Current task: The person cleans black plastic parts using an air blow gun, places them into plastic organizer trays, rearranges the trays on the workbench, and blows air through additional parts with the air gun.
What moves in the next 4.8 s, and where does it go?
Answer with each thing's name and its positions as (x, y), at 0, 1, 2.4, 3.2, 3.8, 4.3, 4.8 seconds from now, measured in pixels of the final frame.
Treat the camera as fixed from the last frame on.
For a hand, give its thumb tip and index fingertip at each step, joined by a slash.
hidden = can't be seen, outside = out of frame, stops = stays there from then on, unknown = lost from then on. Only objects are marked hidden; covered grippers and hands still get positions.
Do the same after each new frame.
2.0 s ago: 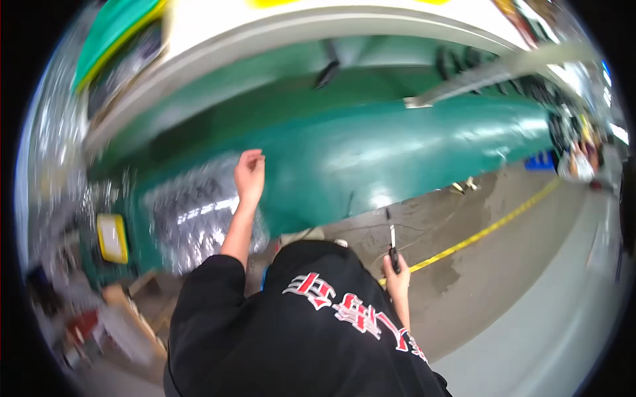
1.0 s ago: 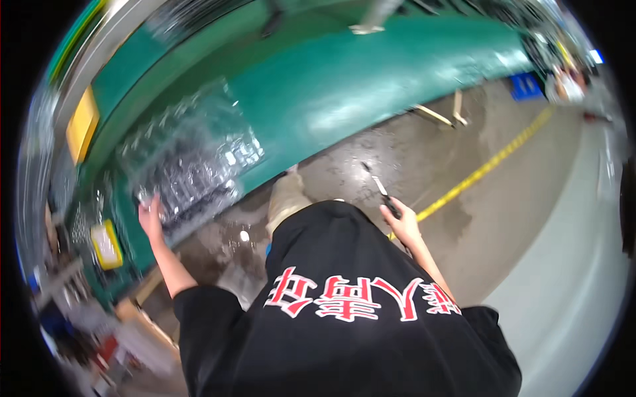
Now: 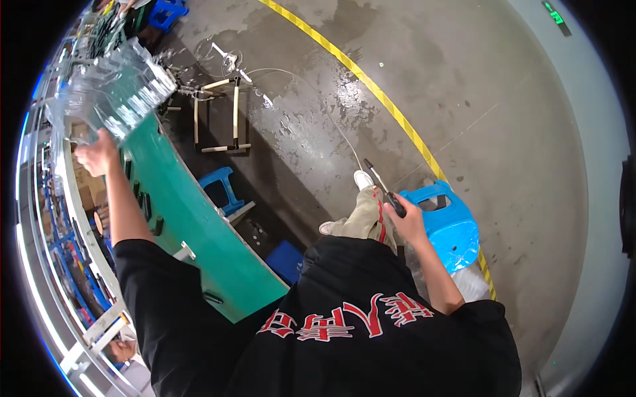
air blow gun: (392, 198) (402, 175) (335, 235) (345, 241) (303, 215) (290, 227) (290, 228)
empty clear plastic tray: (117, 91) (129, 45) hidden hidden hidden hidden hidden
clear plastic tray lid: hidden hidden (327, 330) (294, 313) (340, 352) (332, 350) (346, 355)
clear tray of black parts: hidden hidden (329, 324) (292, 284) (276, 270) stops
left hand: (101, 127)/(87, 149) (86, 97)/(74, 119) (357, 352)/(358, 352) (319, 332)/(320, 331) (352, 347)/(359, 338) (355, 343)/(356, 354) (350, 337)/(363, 340)
right hand: (386, 208)/(391, 196) (398, 185)/(402, 175) (343, 241)/(343, 230) (352, 248)/(358, 236) (299, 224)/(306, 215) (276, 235)/(285, 228) (282, 235)/(283, 232)

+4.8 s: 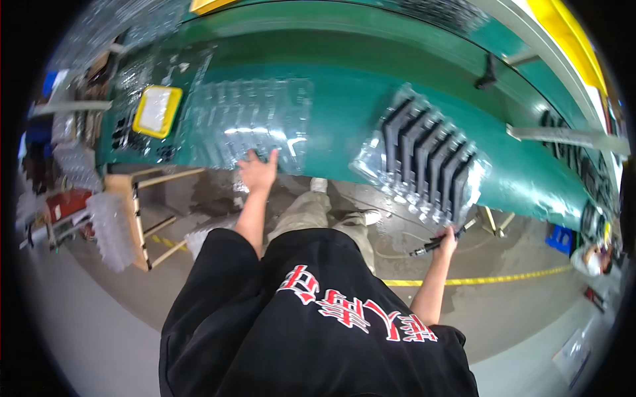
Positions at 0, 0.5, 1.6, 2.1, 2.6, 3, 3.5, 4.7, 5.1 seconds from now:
air blow gun: (446, 238) (457, 216) (469, 226) (429, 307) (440, 283) (452, 254) (500, 242) (440, 321) (438, 321)
clear plastic tray lid: (250, 124) (305, 156) stops
clear tray of black parts: (424, 157) (415, 146) stops
angled black plastic part: (389, 128) (367, 119) (341, 118) (326, 112) (341, 95) (354, 80) (499, 188) (477, 235) (471, 254)
left hand: (278, 151)/(250, 152) (363, 148)/(346, 134) (359, 137)/(342, 115) (349, 97)/(344, 84) (366, 73)/(367, 66) (365, 60)/(374, 54) (511, 227)/(516, 222) (494, 253)/(490, 253) (488, 270)/(485, 269)
right hand: (448, 223)/(447, 223) (448, 209)/(446, 214) (459, 223)/(460, 222) (422, 303)/(421, 303) (433, 280)/(434, 277) (446, 253)/(445, 249) (495, 241)/(487, 236) (435, 323)/(441, 319) (434, 323)/(440, 319)

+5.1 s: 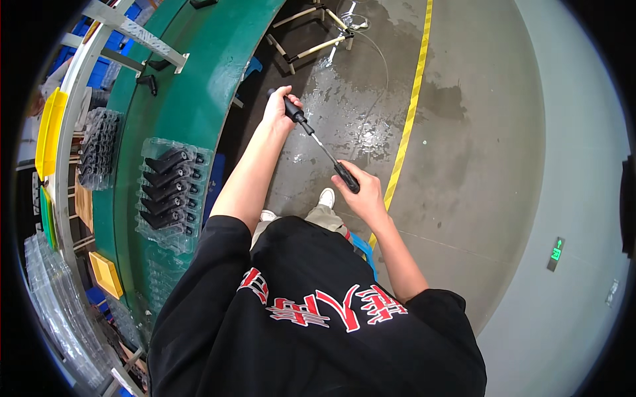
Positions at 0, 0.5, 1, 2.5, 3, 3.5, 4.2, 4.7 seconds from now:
air blow gun: (341, 171) (344, 170) hidden (336, 177) (331, 179) (326, 178) (326, 181) (335, 181)
angled black plastic part: (287, 105) (286, 106) (286, 114) (255, 155) (256, 155) (248, 160) (245, 162) (245, 153)
left hand: (288, 88)/(286, 92) (288, 92)/(288, 95) (285, 98)/(287, 102) (262, 164)/(263, 148) (261, 164)/(268, 152) (255, 168)/(262, 158) (252, 170)/(257, 161) (258, 158)/(260, 155)

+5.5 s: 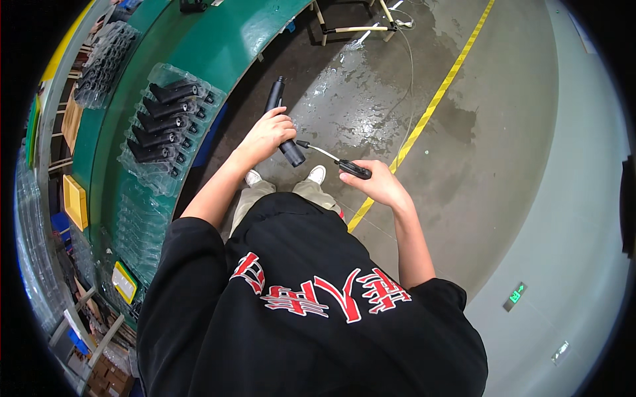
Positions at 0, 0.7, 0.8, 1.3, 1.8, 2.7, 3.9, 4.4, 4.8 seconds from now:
air blow gun: (347, 166) (350, 147) (351, 145) (351, 138) (339, 183) (339, 187) (285, 190) (282, 192) (279, 197)
angled black plastic part: (276, 124) (293, 129) (296, 135) (301, 128) (241, 114) (257, 112) (251, 99) stops
left hand: (287, 141)/(290, 137) (305, 147)/(308, 142) (305, 150)/(308, 146) (304, 142)/(304, 134) (240, 96)/(241, 98) (256, 94)/(259, 98) (252, 82)/(258, 87) (254, 83)/(260, 88) (257, 86)/(265, 91)
right hand: (347, 180)/(351, 180) (348, 161)/(351, 160) (348, 158)/(351, 158) (346, 152)/(349, 152) (334, 193)/(337, 179) (335, 198)/(340, 185) (278, 199)/(286, 184) (275, 200)/(283, 188) (272, 203)/(280, 190)

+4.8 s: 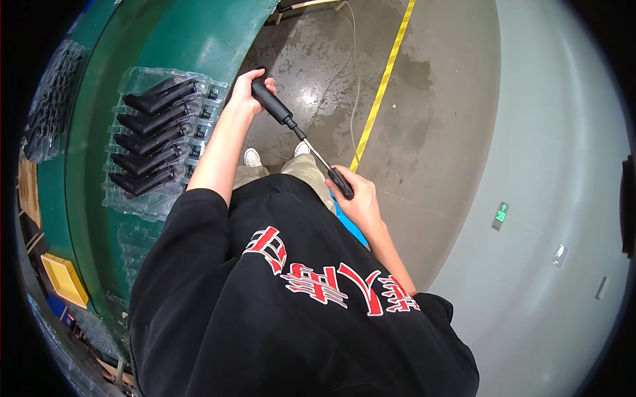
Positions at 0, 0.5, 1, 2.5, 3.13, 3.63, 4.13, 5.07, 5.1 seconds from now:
air blow gun: (336, 178) (336, 183) hidden (369, 142) (428, 127) (414, 98) (397, 96) (402, 112) (404, 114)
angled black plastic part: (260, 89) (262, 93) (264, 92) (345, 113) (368, 101) (408, 80) (367, 87) (374, 90) (376, 92)
left hand: (261, 71)/(269, 76) (264, 75)/(272, 80) (267, 74)/(272, 79) (326, 71)/(334, 76) (334, 37)/(331, 37) outside unknown

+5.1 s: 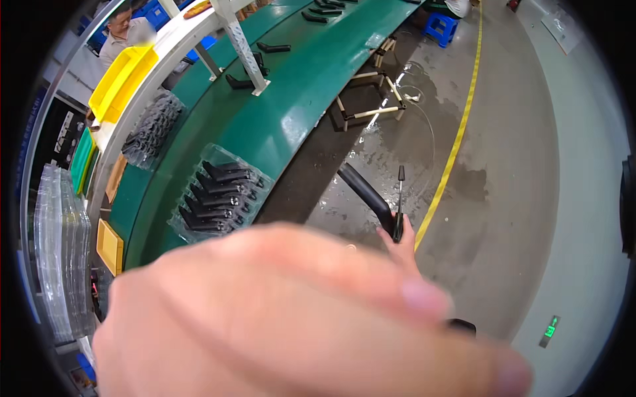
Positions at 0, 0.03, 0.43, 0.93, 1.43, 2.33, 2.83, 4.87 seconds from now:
air blow gun: (399, 220) (400, 222) (404, 227) (396, 226) (397, 221) (387, 213) (388, 194) (373, 207)
angled black plastic part: (374, 200) (375, 203) (380, 207) (371, 208) (371, 202) (360, 197) (361, 181) (341, 192)
left hand: outside outside (150, 355)/(399, 383) outside outside unknown
right hand: (380, 230)/(389, 217) (380, 231)/(390, 218) (386, 234)/(396, 222) (382, 234)/(392, 219) (380, 232)/(390, 217) (375, 225)/(385, 217) (375, 213)/(383, 201) (358, 222)/(363, 203)

